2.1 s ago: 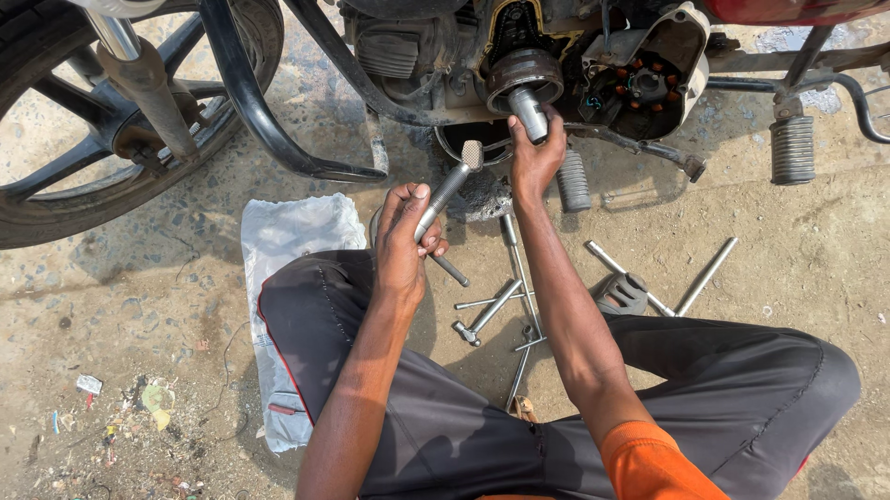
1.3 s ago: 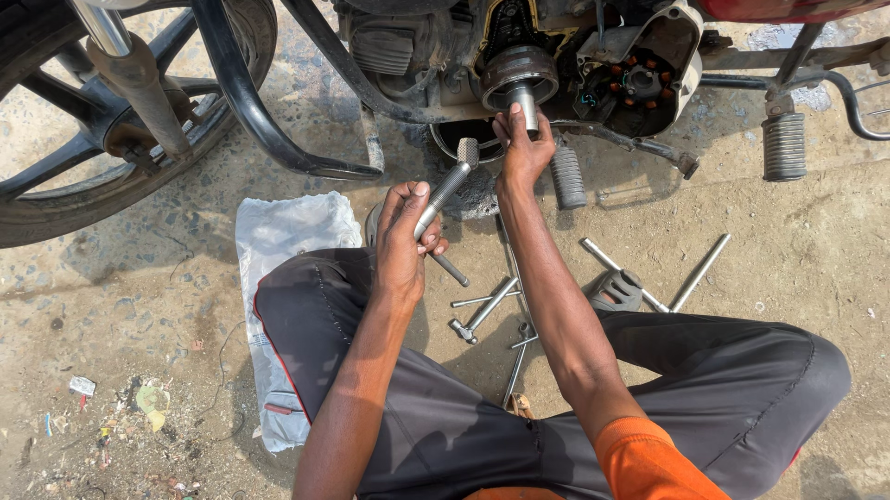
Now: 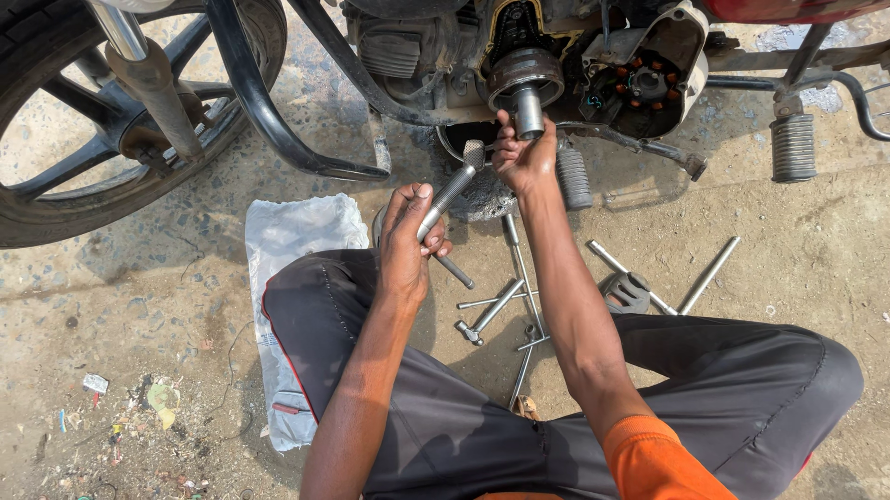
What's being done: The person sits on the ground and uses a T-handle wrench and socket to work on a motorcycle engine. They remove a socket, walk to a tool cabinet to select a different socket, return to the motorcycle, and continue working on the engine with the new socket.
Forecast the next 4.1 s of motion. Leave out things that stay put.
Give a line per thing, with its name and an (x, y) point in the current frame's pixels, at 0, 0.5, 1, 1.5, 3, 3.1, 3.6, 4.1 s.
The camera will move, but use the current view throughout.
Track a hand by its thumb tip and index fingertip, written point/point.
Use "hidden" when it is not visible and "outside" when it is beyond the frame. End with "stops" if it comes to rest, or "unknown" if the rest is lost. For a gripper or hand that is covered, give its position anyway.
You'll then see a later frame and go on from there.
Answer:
steel sliding T-handle wrench: (434, 217) (432, 216) (431, 211) (435, 213) (449, 197) (462, 194) (526, 193) (555, 180)
left hand: (421, 190)/(429, 194) (420, 188)/(426, 194) (416, 187)/(424, 194) (420, 189)/(427, 196) (448, 172)/(460, 172) (464, 176)/(482, 169) (546, 199)/(516, 161) (498, 193)/(497, 210)
right hand: (550, 105)/(500, 111) (532, 95)/(509, 99) (537, 100)/(531, 108) (537, 112)/(506, 121) (504, 208)/(493, 222) (506, 209)/(505, 214) (507, 211)/(511, 197) (561, 183)/(537, 189)

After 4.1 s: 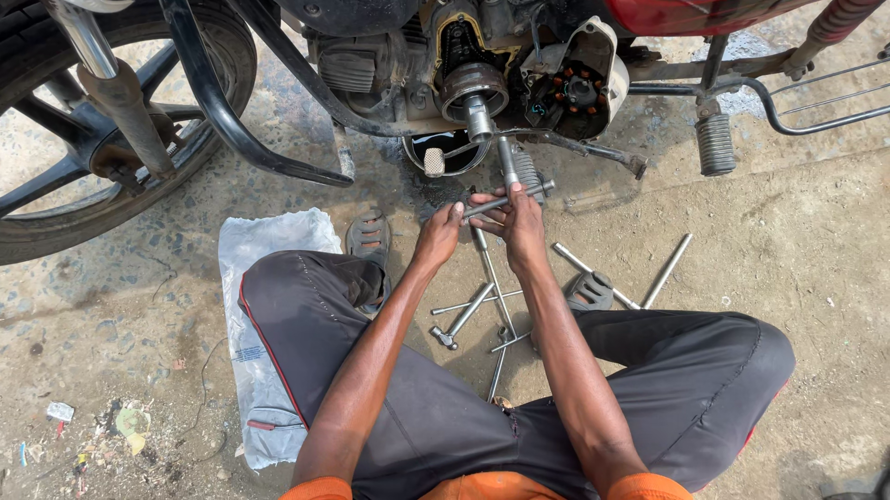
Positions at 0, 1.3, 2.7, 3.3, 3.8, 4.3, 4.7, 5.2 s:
steel sliding T-handle wrench: (510, 185) (487, 167) (486, 164) (492, 155) (487, 167) stops
left hand: (459, 199)/(461, 215) (446, 181)/(447, 172) (461, 175)/(461, 165) (506, 161)/(507, 142) (442, 180)/(447, 179) (467, 170)/(470, 151) (441, 156)/(432, 156) (487, 164)/(489, 140)
right hand: (515, 186)/(495, 193) (499, 156)/(473, 164) (481, 163)/(475, 167) (480, 179)/(497, 171) (511, 168)/(493, 184) (476, 178)/(496, 163) (473, 187)/(455, 175) (473, 177)/(496, 158)

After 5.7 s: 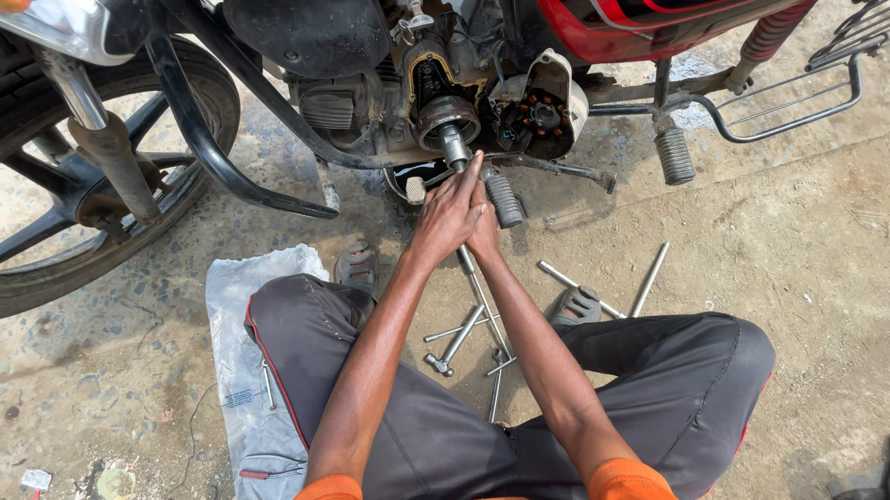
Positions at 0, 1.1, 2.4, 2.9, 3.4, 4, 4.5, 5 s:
left hand: (487, 207)/(477, 149) (451, 201)/(446, 184) (421, 191)/(415, 182) (466, 206)/(469, 172) (448, 188)/(446, 184) (435, 176)/(432, 164) (436, 192)/(436, 178) (441, 207)/(429, 186)
right hand: (446, 191)/(464, 171) (471, 178)/(460, 198) (479, 196)/(482, 178) (458, 202)/(477, 181) (480, 199)/(462, 203) (470, 172)/(454, 204) (468, 207)/(489, 177) (447, 198)/(464, 196)

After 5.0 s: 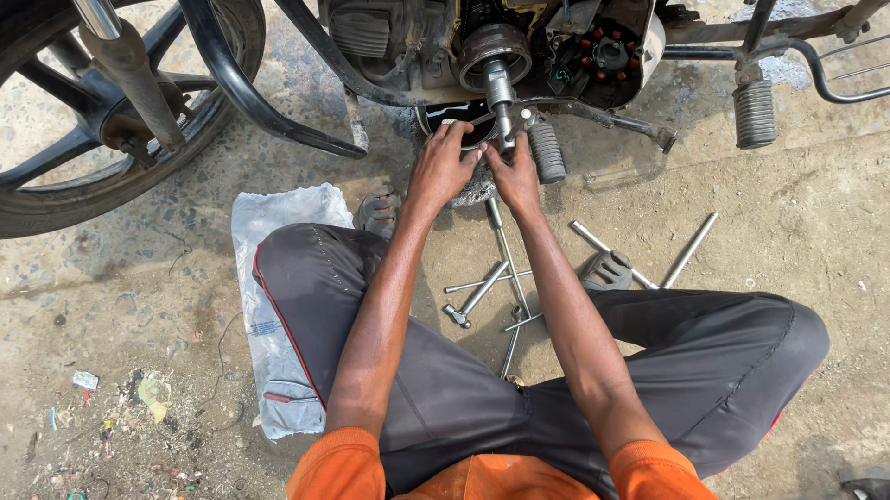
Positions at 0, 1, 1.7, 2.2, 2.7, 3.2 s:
left hand: (477, 152)/(466, 127) (354, 82)/(374, 75) (435, 113)/(428, 101) (468, 143)/(462, 135) (493, 143)/(496, 105) (473, 151)/(478, 145)
right hand: (485, 141)/(502, 141) (572, 145)/(599, 89) (535, 158)/(566, 116) (534, 170)/(539, 123) (501, 178)/(515, 139) (527, 165)/(543, 136)

